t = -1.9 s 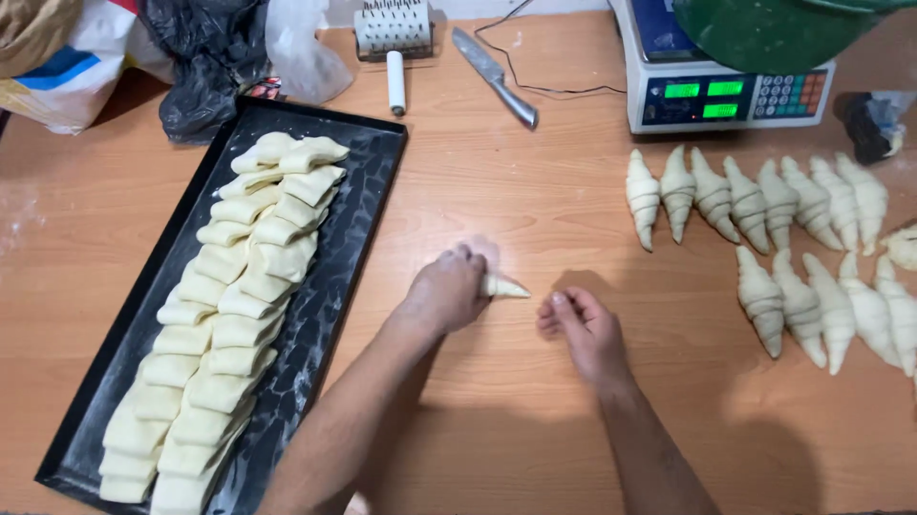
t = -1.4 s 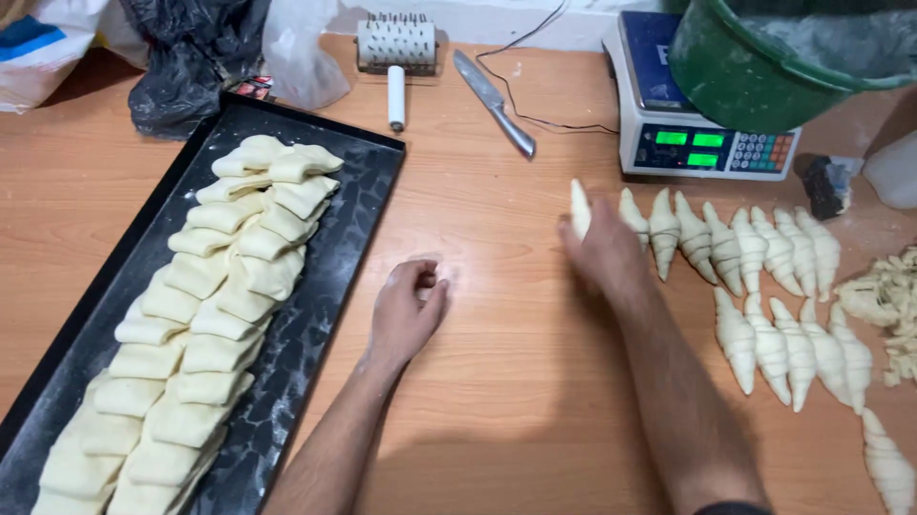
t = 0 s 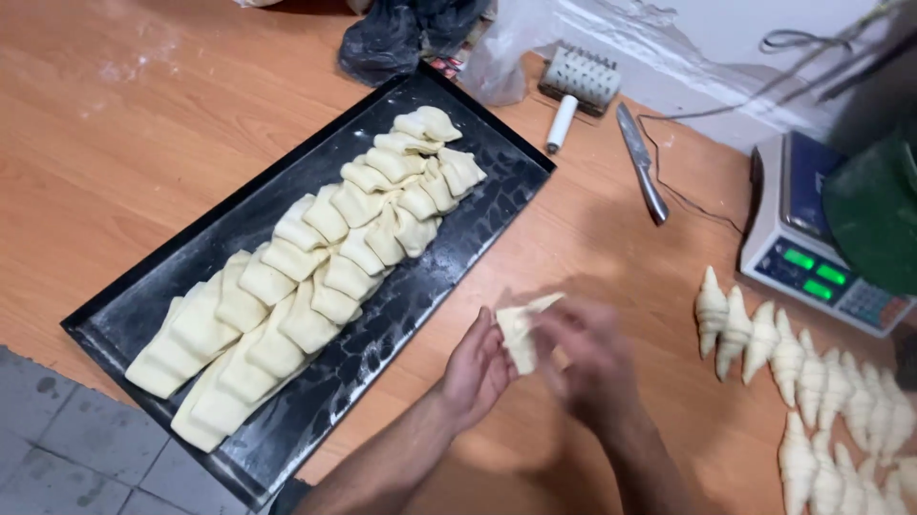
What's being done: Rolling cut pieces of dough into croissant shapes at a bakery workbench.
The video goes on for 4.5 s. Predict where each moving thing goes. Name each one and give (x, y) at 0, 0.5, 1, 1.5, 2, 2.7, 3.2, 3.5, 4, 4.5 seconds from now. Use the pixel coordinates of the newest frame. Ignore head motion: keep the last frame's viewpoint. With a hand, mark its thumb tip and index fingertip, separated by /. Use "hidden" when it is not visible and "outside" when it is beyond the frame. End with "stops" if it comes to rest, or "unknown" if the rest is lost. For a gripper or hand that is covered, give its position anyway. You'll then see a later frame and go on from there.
croissant dough piece: (521, 332) (513, 374) (528, 400) (556, 446) (487, 363) (744, 491) (736, 300) (548, 371) (548, 373) (550, 380)
left hand: (481, 308)/(530, 305) (481, 355)/(505, 367) (516, 360)/(538, 377) (615, 417)/(565, 417) (480, 258)/(479, 275) (818, 490)/(787, 432) (696, 302)/(752, 295) (493, 438)/(533, 416) (532, 412)/(536, 364) (529, 434)/(541, 369)
right hand: (534, 332)/(538, 304) (654, 387)/(642, 380) (609, 440)/(608, 410) (554, 467)/(543, 455) (649, 483)/(634, 474) (864, 514)/outside (771, 324)/(789, 303) (559, 457)/(551, 427) (545, 419)/(564, 384) (531, 434)/(576, 378)

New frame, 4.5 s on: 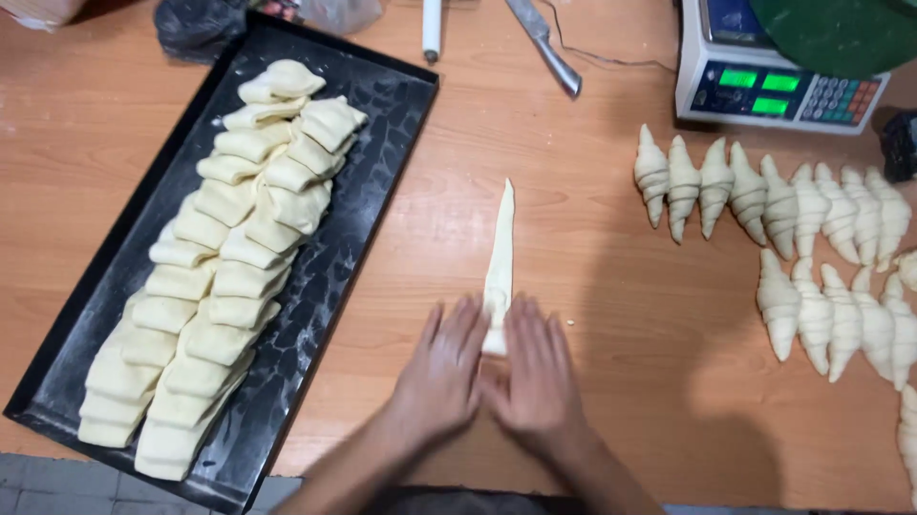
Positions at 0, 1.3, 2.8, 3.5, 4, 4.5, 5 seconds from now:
croissant dough piece: (496, 320) (495, 362) (497, 361) (509, 377) (510, 305) (585, 281) (605, 231)
left hand: (483, 378)/(480, 312) (477, 412)/(483, 372) (488, 399)/(486, 356) (493, 415)/(490, 370) (545, 267)/(512, 240) (536, 271)/(518, 233) (462, 245)/(457, 234)
right hand: (478, 378)/(512, 313) (496, 423)/(515, 370) (493, 415)/(514, 368) (503, 350)/(519, 335) (577, 373)/(566, 365) (562, 274)/(561, 270) (523, 171)/(550, 132)

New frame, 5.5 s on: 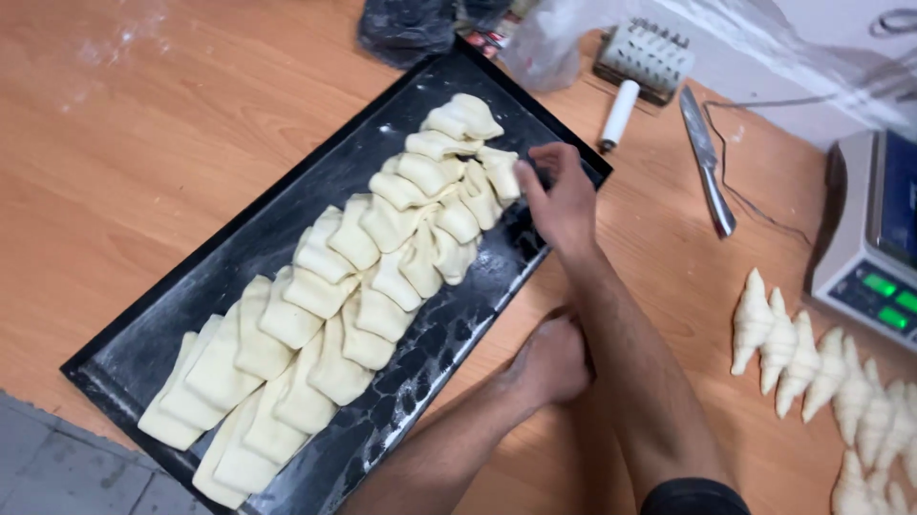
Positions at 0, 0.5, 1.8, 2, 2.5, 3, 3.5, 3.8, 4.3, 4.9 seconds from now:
croissant dough piece: (502, 172) (508, 162) (583, 490) (572, 484) outside (531, 445) (571, 501) outside outside (617, 418)
left hand: (591, 355)/(598, 345) (585, 344)/(591, 328) (563, 467)/(578, 461) (575, 487)/(582, 466) outside/(621, 493) (525, 358)/(492, 361) (587, 444)/(597, 393) outside outside (576, 485)/(589, 474)
right hand: (509, 175)/(530, 154) (514, 160)/(526, 153) (650, 505)/(640, 487) outside/(709, 505) outside/(566, 507) outside outside outside outside (639, 512)/(625, 479)

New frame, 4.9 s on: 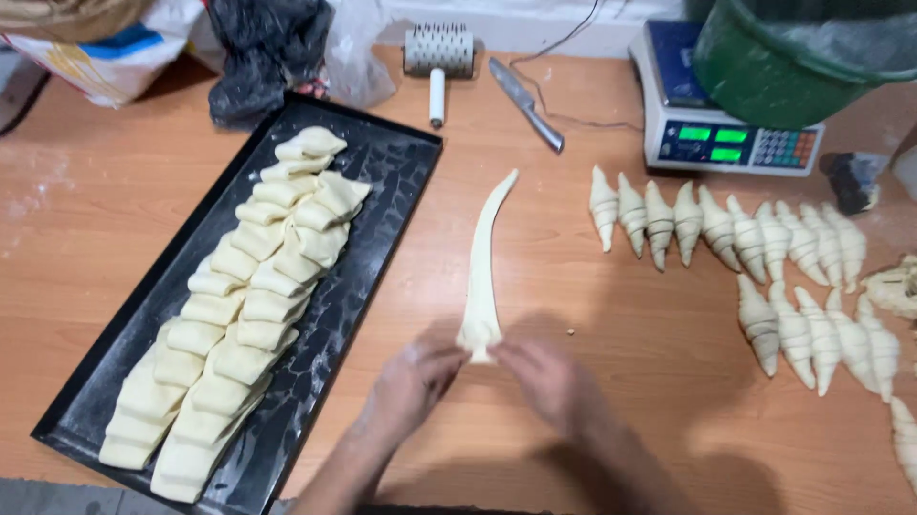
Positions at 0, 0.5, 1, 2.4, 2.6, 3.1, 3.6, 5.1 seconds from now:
croissant dough piece: (480, 308) (488, 310) (477, 323) (480, 364) (482, 337) (486, 386) (482, 374) (491, 347)
left hand: (460, 371)/(467, 358) (484, 353)/(479, 293) (474, 416)/(471, 362) (481, 427)/(473, 378) (481, 356)/(461, 297) (472, 426)/(471, 386) (470, 391)/(467, 359) (522, 320)/(476, 274)
right hand: (519, 372)/(494, 349) (483, 347)/(506, 294) (464, 407)/(484, 355) (478, 424)/(491, 377) (473, 353)/(499, 294) (486, 444)/(497, 399) (491, 400)/(499, 358) (556, 404)/(566, 400)

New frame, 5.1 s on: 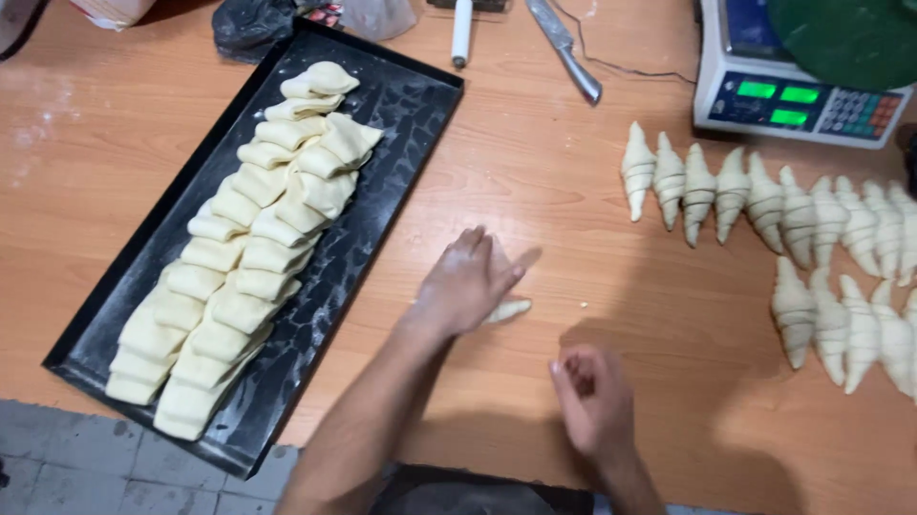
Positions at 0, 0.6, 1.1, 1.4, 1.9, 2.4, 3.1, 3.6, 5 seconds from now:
croissant dough piece: (494, 310) (691, 285) (766, 310) stops
croissant dough piece: (351, 139) (351, 139) (351, 139) (331, 132) (379, 113) (457, 321) (504, 372) (487, 383) (374, 294)
left hand: (527, 286)/(484, 234) (528, 265)/(507, 247) (472, 242)/(467, 242) (476, 257)/(475, 246) (466, 238)/(469, 220) (434, 288)/(479, 283) (458, 354)/(497, 360) (441, 367)/(482, 362) (292, 214)/(329, 226)
right hand: (555, 373)/(566, 370) (666, 288)/(698, 277) (491, 205)/(497, 176) (327, 164)/(316, 149) (379, 95)/(385, 99) (468, 295)/(471, 261) (487, 386)/(497, 363) (524, 362)/(513, 352) (607, 372)/(611, 376)

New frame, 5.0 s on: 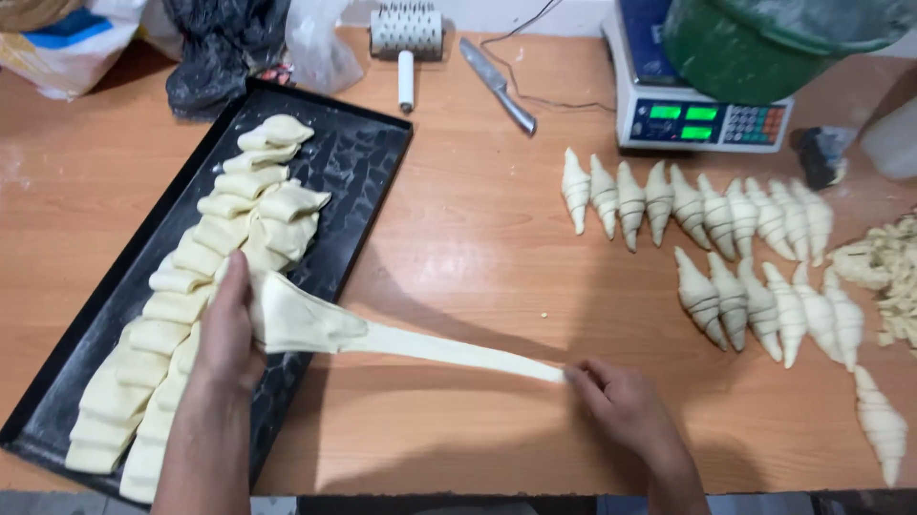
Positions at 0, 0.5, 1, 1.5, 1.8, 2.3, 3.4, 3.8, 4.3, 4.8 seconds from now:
croissant dough piece: (337, 326) (473, 385) (492, 226) (471, 299) (473, 298) (468, 336) (474, 314) (472, 357) (472, 326) (473, 332)
left hand: (246, 256)/(285, 264) (443, 419)/(454, 356) (479, 180)/(489, 147) (454, 339)/(463, 331) (471, 393)/(467, 338) (445, 378)/(458, 353) (472, 339)/(459, 281) (453, 385)/(454, 345) (463, 347)/(454, 300) (476, 360)/(458, 308)
right hand: (569, 372)/(574, 376) (488, 400)/(510, 361) (548, 195)/(538, 165) (502, 347)/(493, 335) (461, 385)/(477, 336) (483, 389)/(480, 364) (463, 335)/(489, 279) (483, 389)/(484, 355) (475, 348)/(488, 300) (464, 362)/(486, 308)

